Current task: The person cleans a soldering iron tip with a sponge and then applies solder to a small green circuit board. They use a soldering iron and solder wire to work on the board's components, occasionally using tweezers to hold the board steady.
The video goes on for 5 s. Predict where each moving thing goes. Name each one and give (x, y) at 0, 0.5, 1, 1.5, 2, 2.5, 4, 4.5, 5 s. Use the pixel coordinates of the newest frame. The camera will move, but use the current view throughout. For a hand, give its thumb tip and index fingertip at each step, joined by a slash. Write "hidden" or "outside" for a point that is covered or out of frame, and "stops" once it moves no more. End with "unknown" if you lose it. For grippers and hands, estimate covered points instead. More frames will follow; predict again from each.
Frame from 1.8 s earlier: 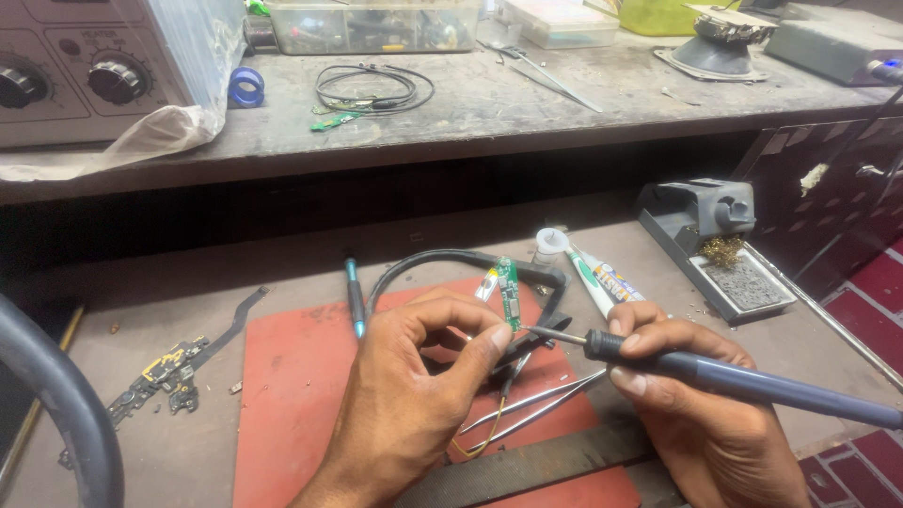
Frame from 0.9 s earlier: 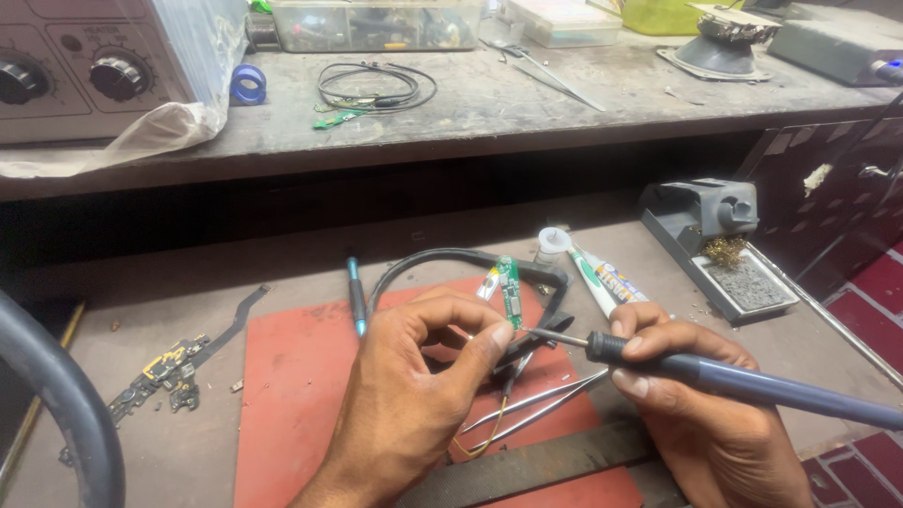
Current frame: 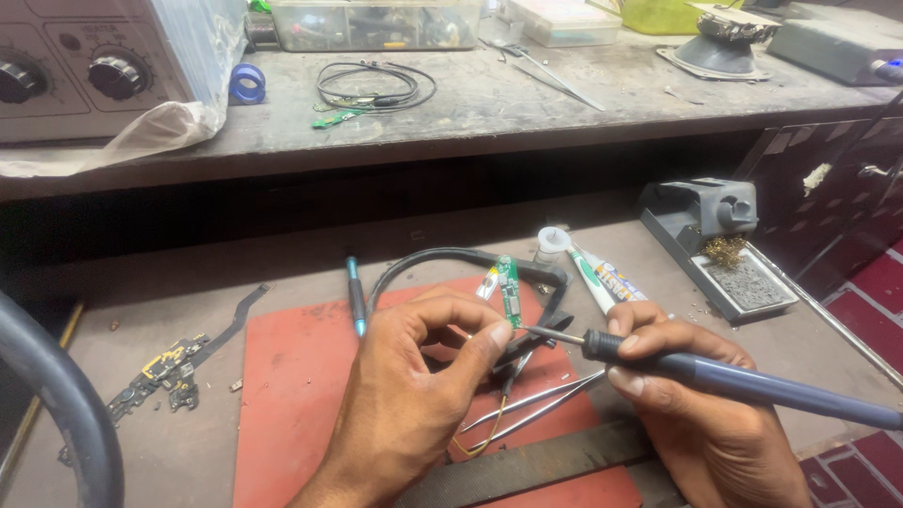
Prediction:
blue soldering iron: (720, 375) (722, 376) (717, 381) (719, 380) (720, 381) (722, 381) (720, 319) (726, 315) (726, 315)
small green circuit board: (509, 292) (509, 292) (509, 292) (510, 291) (512, 291) (514, 292) (563, 340) (560, 325) (556, 326)
left hand: (508, 332)/(512, 344) (505, 329)/(511, 343) (504, 331)/(511, 344) (503, 329)/(510, 343) (505, 329)/(511, 343) (507, 330)/(513, 346) (542, 378)/(534, 372) (539, 364)/(537, 363) (530, 354)/(531, 358)
right hand: (638, 390)/(632, 360) (643, 390)/(638, 360) (639, 396)/(634, 360) (642, 394)/(636, 358) (640, 397)/(637, 366) (644, 396)/(637, 365) (594, 324)/(612, 271) (595, 311)/(621, 258) (591, 310)/(618, 260)

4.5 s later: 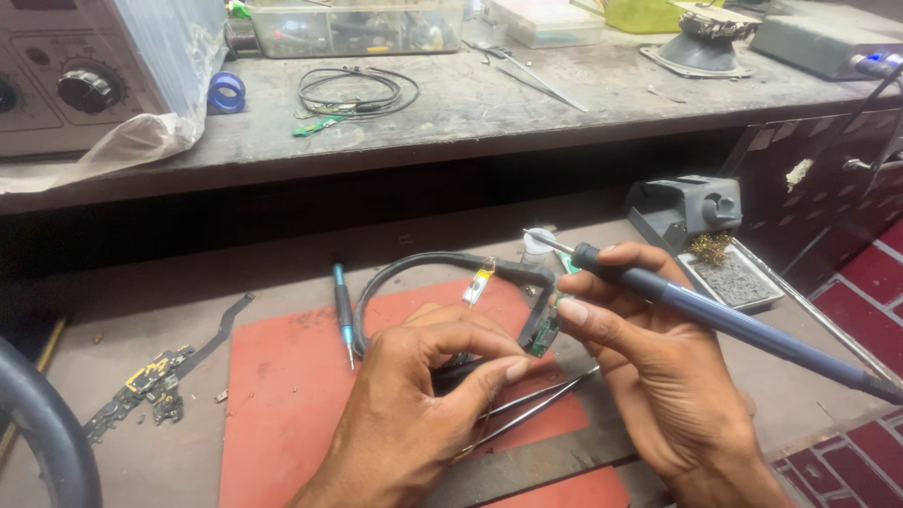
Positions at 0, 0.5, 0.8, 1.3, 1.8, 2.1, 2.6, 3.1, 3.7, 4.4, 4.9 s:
blue soldering iron: (708, 313) (709, 314) (704, 314) (699, 310) (696, 309) (685, 294) (709, 263) (742, 263) (730, 287) (721, 336) (716, 335)
small green circuit board: (545, 327) (540, 328) (539, 330) (544, 340) (542, 341) (541, 342) (546, 337) (543, 334) (508, 296) stops
left hand: (523, 368)/(522, 367) (515, 358)/(517, 362) (520, 360)/(518, 363) (527, 377)/(523, 374) (527, 379)/(523, 376) (528, 380)/(522, 375) (527, 378)/(523, 371) (519, 375)/(516, 375) (502, 338)/(503, 353) (497, 334)/(501, 349) (502, 339)/(506, 355)
right hand: (580, 312)/(605, 259) (576, 312)/(602, 260) (573, 316)/(596, 265) (571, 317)/(588, 269) (567, 320)/(585, 271) (566, 322)/(579, 266) (689, 232)/(613, 250) (734, 237)/(657, 239) (666, 293)/(633, 281) (655, 345)/(630, 314) (661, 344)/(627, 314)

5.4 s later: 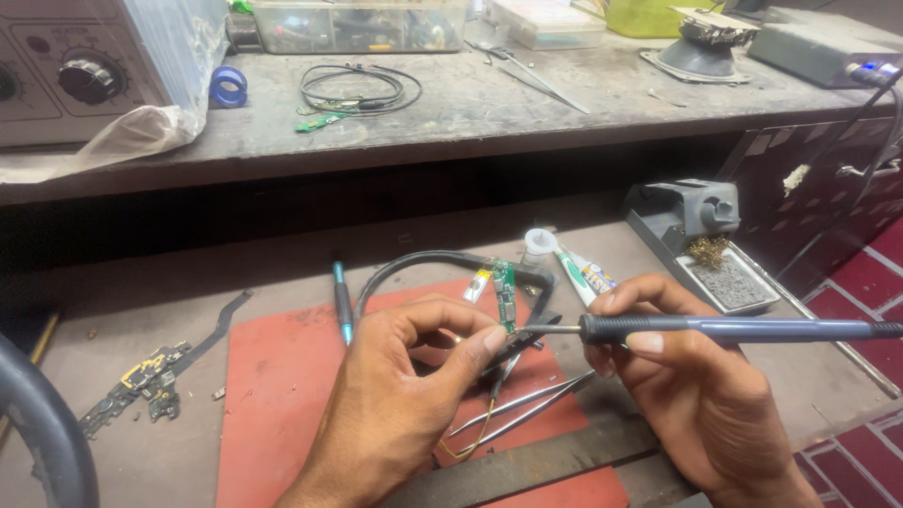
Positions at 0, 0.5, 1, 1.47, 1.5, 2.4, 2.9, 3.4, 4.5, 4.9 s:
blue soldering iron: (710, 330) (707, 335) (707, 338) (705, 340) (705, 340) (707, 339) (725, 321) (702, 305) (682, 309) (680, 311)
small green circuit board: (504, 295) (505, 297) (504, 296) (503, 298) (503, 298) (502, 298) (509, 299) (523, 313) (536, 311) (535, 318)
left hand: (502, 338)/(502, 358) (503, 335)/(507, 356) (500, 336)/(504, 359) (500, 339)/(502, 359) (500, 338)/(501, 361) (498, 338)/(499, 361) (503, 340)/(507, 360) (511, 355)/(513, 365) (512, 369)/(490, 274) (511, 372)/(522, 310)
right hand: (654, 339)/(618, 309) (646, 343)/(615, 315) (642, 351)/(615, 321) (638, 353)/(613, 323) (638, 352)/(614, 322) (647, 347)/(615, 319) (680, 313)/(640, 290) (572, 296)/(575, 242) (552, 296)/(562, 241) (551, 305)/(559, 252)

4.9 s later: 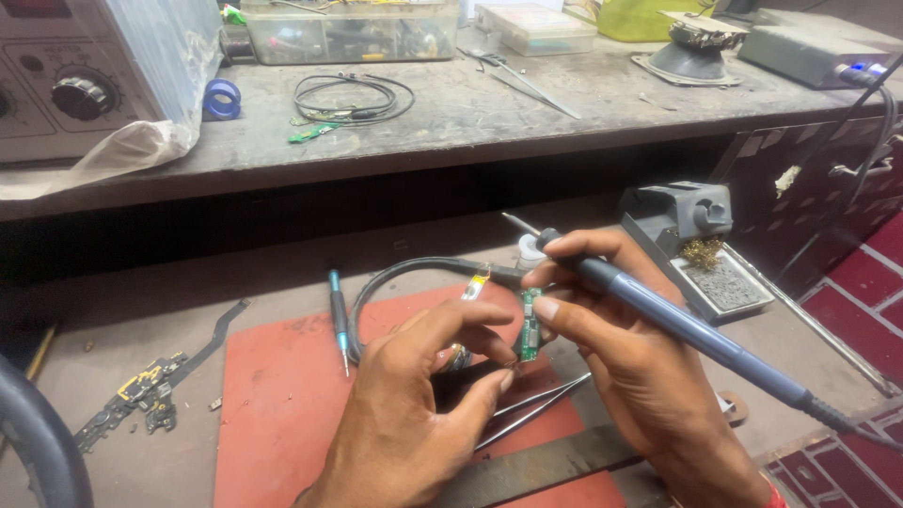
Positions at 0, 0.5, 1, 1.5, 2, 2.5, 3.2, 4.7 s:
left hand: (506, 379)/(516, 317) (505, 374)/(505, 324) (507, 370)/(511, 343) (507, 369)/(516, 350) (504, 369)/(515, 351) (488, 356)/(494, 347) (503, 380)/(500, 378) (502, 374)/(504, 375)

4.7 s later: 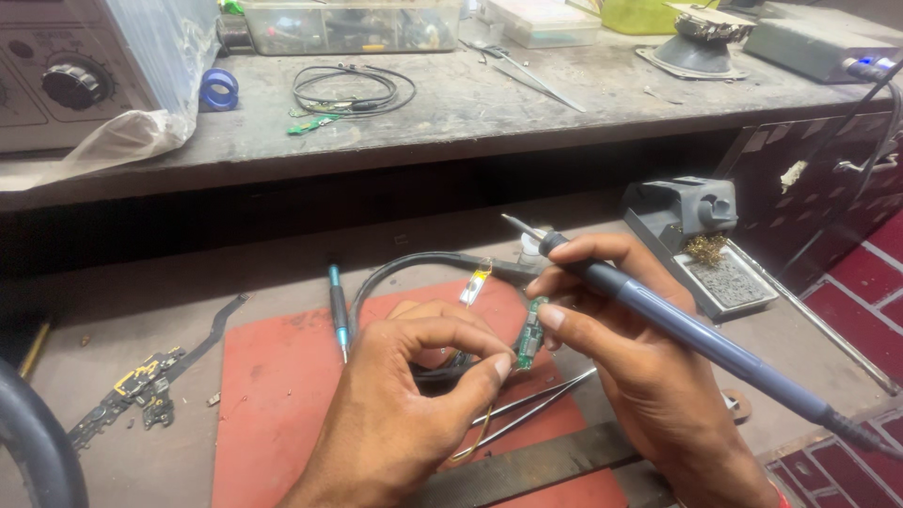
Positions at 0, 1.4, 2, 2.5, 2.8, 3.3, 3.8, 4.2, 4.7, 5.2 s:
blue soldering iron: (677, 323) (676, 322) (678, 322) (679, 322) (681, 322) (679, 323) (669, 334) stops
small green circuit board: (531, 334) (527, 332) (529, 332) (532, 330) (531, 331) (530, 332) (517, 337) (512, 318) stops
left hand: (505, 371)/(508, 372) (509, 378)/(513, 369) (499, 368)/(503, 350) (504, 387)/(511, 363) (498, 373)/(510, 347) (505, 367)/(505, 311) (516, 370)/(490, 319) (507, 359)/(461, 319) (493, 338)/(488, 310) (516, 377)/(514, 355)
right hand: (547, 319)/(557, 262) (545, 317)/(555, 261) (546, 317)/(556, 261) (546, 315)/(556, 259) (547, 314)/(556, 260) (547, 316)/(557, 260) (532, 328)/(541, 271) (525, 338)/(533, 277) stops

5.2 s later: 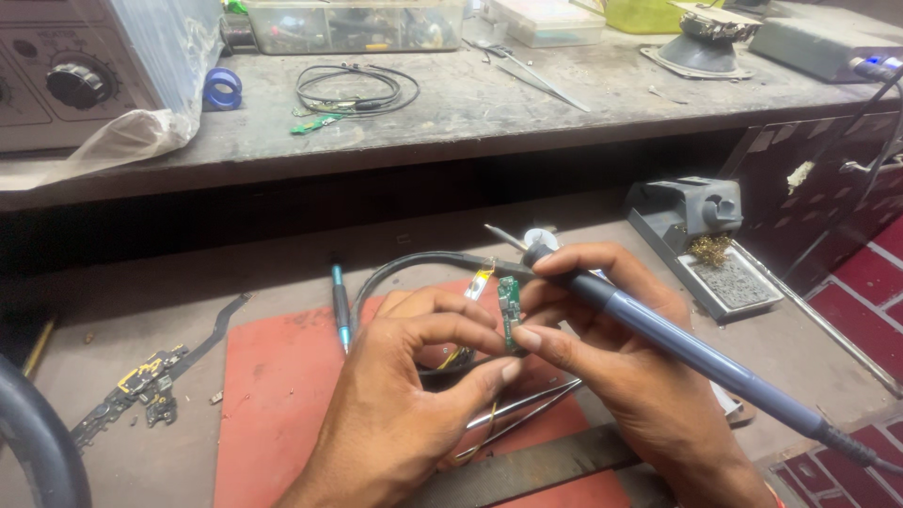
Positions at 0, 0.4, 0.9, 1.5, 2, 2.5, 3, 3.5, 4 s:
left hand: (515, 376)/(513, 354) (501, 359)/(502, 358) (496, 351)/(500, 354) (504, 357)/(507, 361) (500, 365)/(503, 364) (500, 370)/(503, 364) (498, 360)/(491, 360) stops

